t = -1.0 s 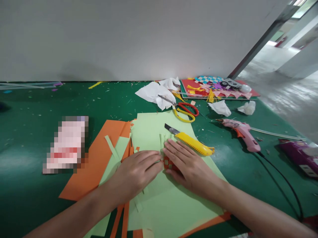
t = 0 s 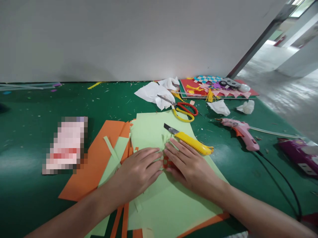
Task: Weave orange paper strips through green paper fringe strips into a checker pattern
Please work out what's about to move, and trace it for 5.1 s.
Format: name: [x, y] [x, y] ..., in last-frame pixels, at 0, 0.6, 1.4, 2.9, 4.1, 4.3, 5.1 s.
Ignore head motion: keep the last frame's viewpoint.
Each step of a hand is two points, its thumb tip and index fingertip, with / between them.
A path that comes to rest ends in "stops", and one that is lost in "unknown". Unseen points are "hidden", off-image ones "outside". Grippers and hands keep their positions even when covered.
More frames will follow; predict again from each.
left hand: [161, 170]/[163, 163] [160, 169]/[164, 162] [162, 171]/[164, 158] [156, 164]/[158, 154] [159, 171]/[164, 160] [160, 170]/[162, 160] [159, 171]/[159, 161]
right hand: [169, 166]/[163, 152] [168, 166]/[166, 154] [168, 168]/[166, 151] [165, 176]/[162, 156] stops

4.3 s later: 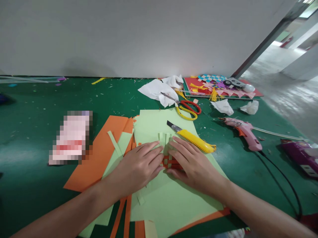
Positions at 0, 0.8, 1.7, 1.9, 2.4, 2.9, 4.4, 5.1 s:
left hand: [162, 165]/[164, 155] [161, 166]/[162, 157] [162, 168]/[163, 156] [162, 168]/[162, 156] [163, 168]/[163, 155] [162, 168]/[159, 159] [161, 167]/[163, 159] [161, 167]/[163, 159]
right hand: [168, 169]/[168, 153] [168, 169]/[164, 153] [168, 169]/[164, 153] [169, 170]/[166, 154] [168, 169]/[166, 150] [169, 169]/[165, 151] [170, 168]/[170, 144] [170, 167]/[165, 147]

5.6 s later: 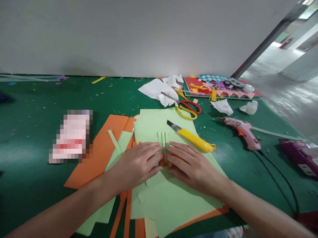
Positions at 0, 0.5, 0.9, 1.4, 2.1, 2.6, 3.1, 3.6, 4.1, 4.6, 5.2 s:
left hand: [163, 166]/[163, 156] [157, 165]/[165, 162] [161, 165]/[164, 165] [160, 165]/[164, 164] [159, 165]/[164, 167] [161, 166]/[164, 166] [160, 166]/[163, 168] [159, 166]/[164, 166] stops
right hand: [172, 169]/[165, 158] [172, 166]/[165, 160] [172, 165]/[166, 160] [173, 165]/[166, 160] [179, 166]/[174, 164] stops

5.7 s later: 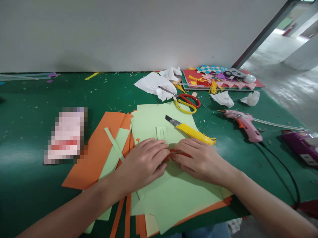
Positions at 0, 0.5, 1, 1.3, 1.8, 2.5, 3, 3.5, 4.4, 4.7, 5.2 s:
left hand: [167, 162]/[171, 154] [166, 160]/[170, 154] [170, 167]/[167, 161] [168, 163]/[166, 161] [167, 160]/[166, 159] [166, 160]/[169, 156] [165, 161]/[168, 158] [160, 160]/[161, 162] [165, 159]/[166, 160] [165, 160]/[167, 157] [165, 158]/[169, 146]

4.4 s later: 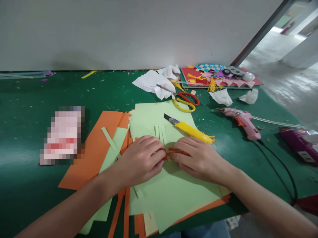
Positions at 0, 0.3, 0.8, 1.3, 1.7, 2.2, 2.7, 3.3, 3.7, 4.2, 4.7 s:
left hand: [163, 158]/[164, 159] [164, 159]/[165, 157] [163, 157]/[167, 145] [169, 159]/[167, 151] [163, 151]/[165, 144] [155, 151]/[158, 149] [155, 152]/[158, 151] [155, 150]/[160, 144] [155, 150]/[161, 143] [157, 151]/[161, 143] [158, 155]/[157, 148]
right hand: [176, 158]/[173, 159] [176, 158]/[173, 159] [176, 158]/[174, 159] [176, 159]/[174, 161] [174, 160]/[171, 157] [165, 165]/[168, 154] [165, 163]/[163, 149] [166, 160]/[163, 149] [166, 159]/[163, 149] stops

